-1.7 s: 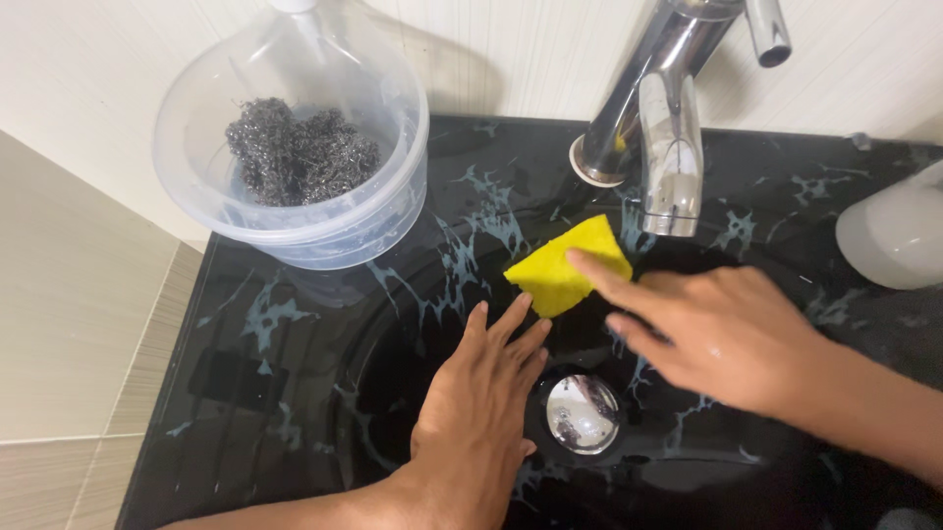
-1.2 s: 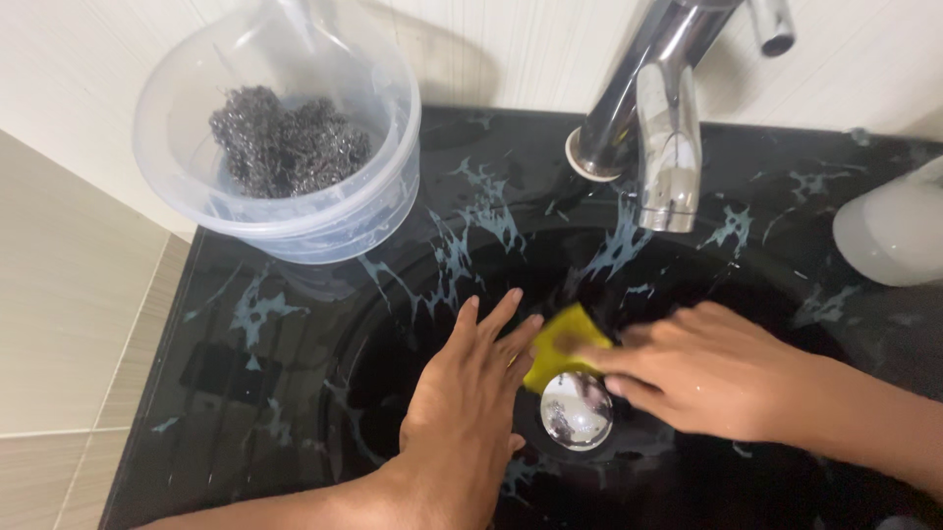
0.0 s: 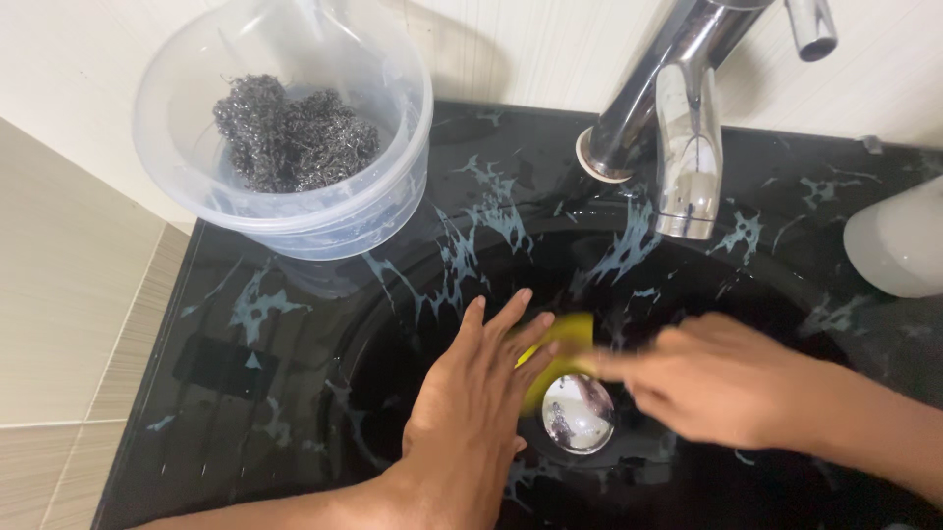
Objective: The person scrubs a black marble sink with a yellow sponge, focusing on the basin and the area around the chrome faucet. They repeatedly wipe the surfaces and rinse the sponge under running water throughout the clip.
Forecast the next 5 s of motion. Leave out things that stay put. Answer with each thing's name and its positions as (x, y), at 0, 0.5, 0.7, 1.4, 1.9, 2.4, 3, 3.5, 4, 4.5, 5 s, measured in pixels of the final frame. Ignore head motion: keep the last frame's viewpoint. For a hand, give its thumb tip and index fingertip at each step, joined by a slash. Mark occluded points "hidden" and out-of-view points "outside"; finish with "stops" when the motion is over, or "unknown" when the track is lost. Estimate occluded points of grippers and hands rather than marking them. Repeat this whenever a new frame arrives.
yellow sponge: (556, 350) (563, 318) (562, 270) (565, 260) (555, 341) (552, 338) (568, 275) (567, 301) (563, 307) (560, 327) (555, 345)
left hand: (511, 443)/(550, 347) (516, 407)/(546, 325) (521, 347)/(557, 248) (515, 333)/(544, 242) (526, 416)/(548, 336) (511, 393)/(546, 326) (533, 353)/(548, 261) (526, 390)/(547, 297) (507, 427)/(519, 353) (513, 445)/(500, 369) (510, 479)/(497, 396)
right hand: (646, 395)/(568, 356) (640, 360)/(583, 307) (628, 334)/(585, 269) (618, 325)/(575, 259) (612, 379)/(565, 332) (620, 371)/(575, 332) (628, 328)/(585, 260) (647, 346)/(575, 277) (627, 362)/(576, 289) (621, 380)/(563, 311) (617, 395)/(567, 336)

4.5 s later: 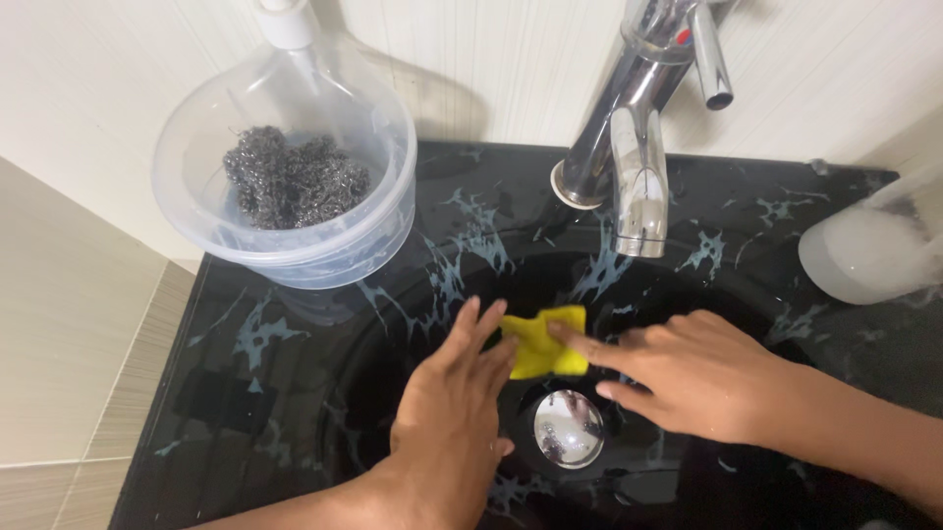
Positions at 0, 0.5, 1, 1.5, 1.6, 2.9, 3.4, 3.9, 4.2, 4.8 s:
yellow sponge: (544, 342) (541, 359) (549, 332) (565, 290) (566, 312) (620, 368) (633, 328) (618, 373) (629, 337) (617, 385)
left hand: (503, 456)/(490, 385) (502, 490)/(488, 411) (518, 456)/(526, 368) (533, 397)/(539, 321) (530, 416)/(541, 341) (567, 371)/(606, 342) (559, 363)/(593, 336) (561, 368)/(583, 344) (565, 373)/(584, 342) (568, 372)/(588, 340)
right hand: (602, 390)/(547, 326) (600, 405)/(552, 350) (608, 414)/(576, 323) (613, 350)/(577, 272) (608, 381)/(585, 305) (657, 395)/(629, 349) (663, 365)/(645, 328) (642, 403)/(620, 360) (650, 371)/(631, 332) (637, 414)/(608, 370)

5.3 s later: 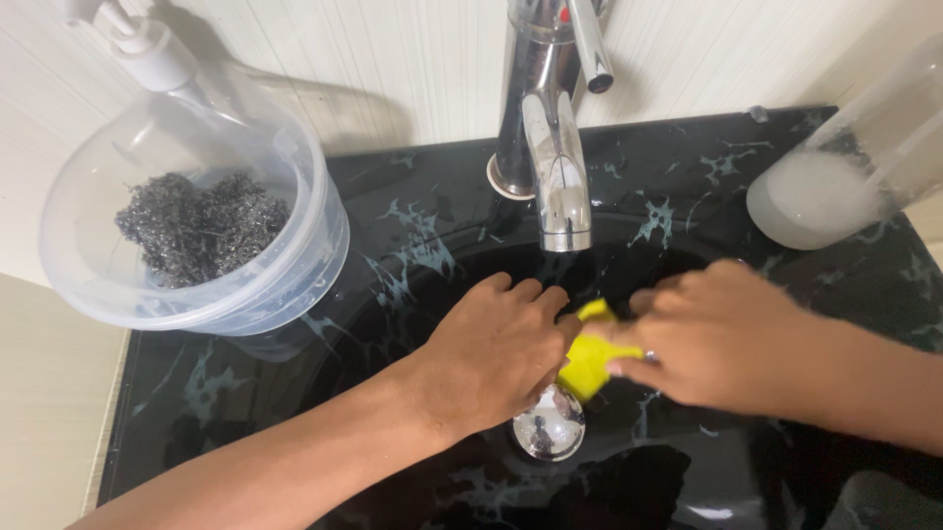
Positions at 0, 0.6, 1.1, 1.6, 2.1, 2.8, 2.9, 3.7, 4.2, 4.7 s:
yellow sponge: (594, 350) (594, 334) (593, 333) (588, 289) (579, 292) (578, 302) (586, 269) (563, 314) (554, 281) (562, 305)
left hand: (540, 376)/(553, 332) (553, 366)/(558, 317) (551, 361)/(557, 323) (531, 349)/(537, 304) (556, 346)/(543, 300) (548, 374)/(526, 321) (527, 333)/(520, 276) (477, 414)/(493, 344) (490, 371)/(492, 307) (494, 402)/(491, 373)
right hand: (627, 374)/(629, 350) (622, 361)/(597, 321) (616, 368)/(588, 317) (619, 333)/(591, 285) (614, 341)/(583, 287) (601, 351)/(588, 305) (616, 327)/(577, 255) (610, 365)/(577, 307) (600, 331)/(564, 263) (596, 327)/(581, 300)

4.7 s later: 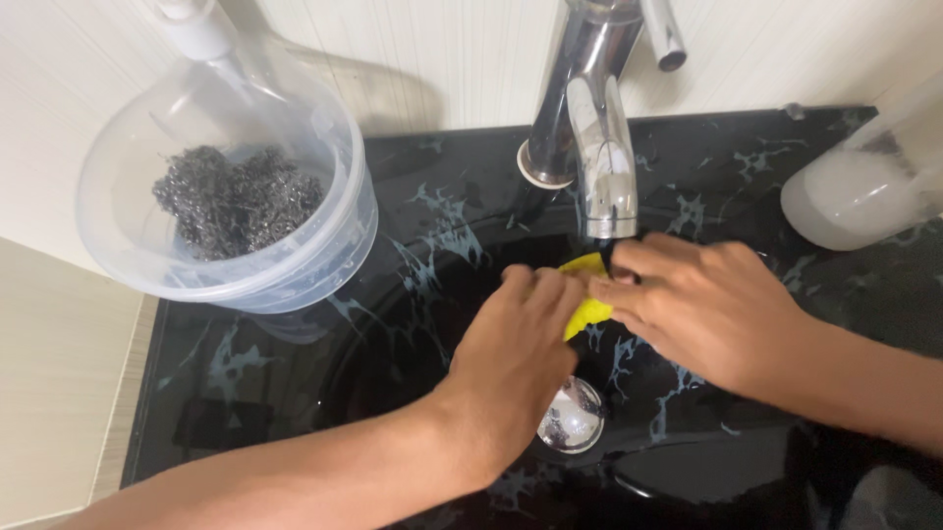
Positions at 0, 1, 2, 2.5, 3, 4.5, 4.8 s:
yellow sponge: (585, 293) (608, 236) (613, 260) (605, 258) (620, 247) (607, 260) (599, 274)
left hand: (516, 389)/(512, 360) (572, 268)/(573, 227) (564, 274)/(596, 247) (573, 296)/(578, 245) (560, 280)/(565, 257) (545, 279)/(560, 259) (534, 289)/(560, 260)
right hand: (618, 316)/(603, 289) (605, 268)/(612, 198) (587, 285)/(610, 243) (609, 271)/(597, 221) (599, 259)/(583, 222) (639, 266)/(645, 252) (628, 273)/(621, 257)

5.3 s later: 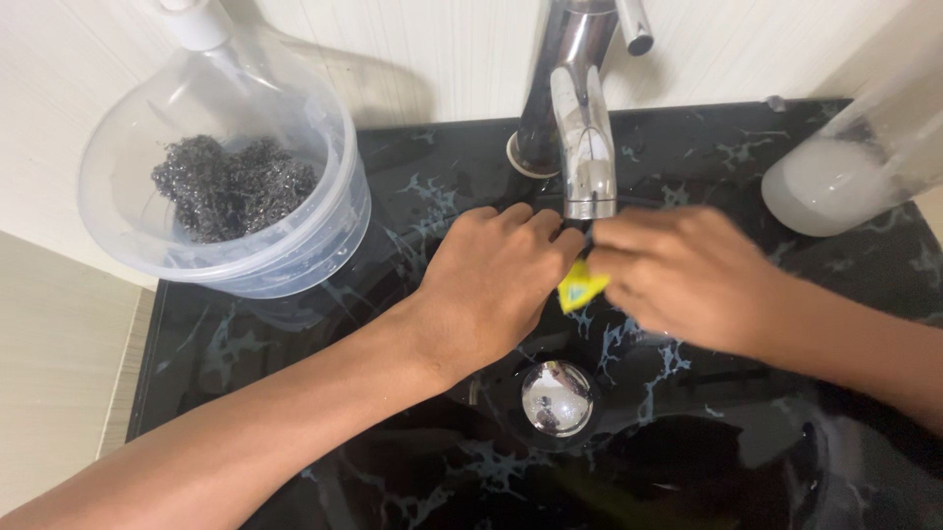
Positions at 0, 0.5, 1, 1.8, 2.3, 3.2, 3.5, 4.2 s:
yellow sponge: (582, 286) (597, 272) (596, 273) (614, 237) (606, 238) (606, 239) (608, 232) (567, 356)
chrome faucet lever handle: (634, 24) (634, 24) (634, 24) (634, 24) (634, 24) (634, 24) outside (564, 211)
left hand: (525, 279)/(549, 260) (546, 279)/(554, 260) (575, 282)/(561, 264) (579, 304)/(572, 243) (536, 240)/(561, 192) (555, 235)/(604, 106) (610, 225)/(656, 32) (574, 233)/(577, 216)
right hand: (613, 284)/(601, 266) (623, 270)/(609, 256) (624, 262)/(618, 253) (623, 233)/(621, 225) (577, 261)/(585, 211) (603, 247)/(604, 200) (599, 246)/(604, 190) (577, 362)/(558, 324)

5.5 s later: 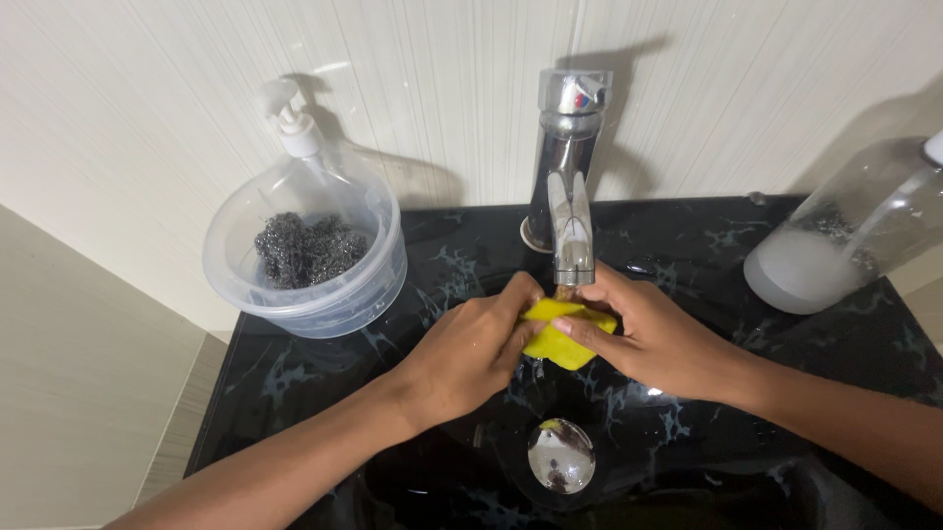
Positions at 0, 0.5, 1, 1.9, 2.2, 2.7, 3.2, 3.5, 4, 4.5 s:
yellow sponge: (566, 331) (581, 314) (569, 313) (557, 321) (570, 321) (567, 349) (565, 318) (555, 309) (568, 354) (563, 344)
left hand: (535, 325)/(531, 310) (546, 301)/(544, 293) (536, 318)/(538, 301) (540, 324)/(541, 298) (537, 333)/(541, 308) (523, 393)/(543, 354) (567, 379)/(540, 320) (541, 314)/(534, 298) (513, 354)/(548, 332) (540, 373)/(547, 324)
right hand: (566, 329)/(554, 298) (570, 316)/(565, 300) (567, 329)/(561, 303) (572, 320)/(559, 301) (587, 332)/(571, 312) (602, 351)/(581, 338) (585, 329)/(575, 291) (565, 328)/(558, 277) (607, 336)/(572, 329) (584, 337)/(586, 317)

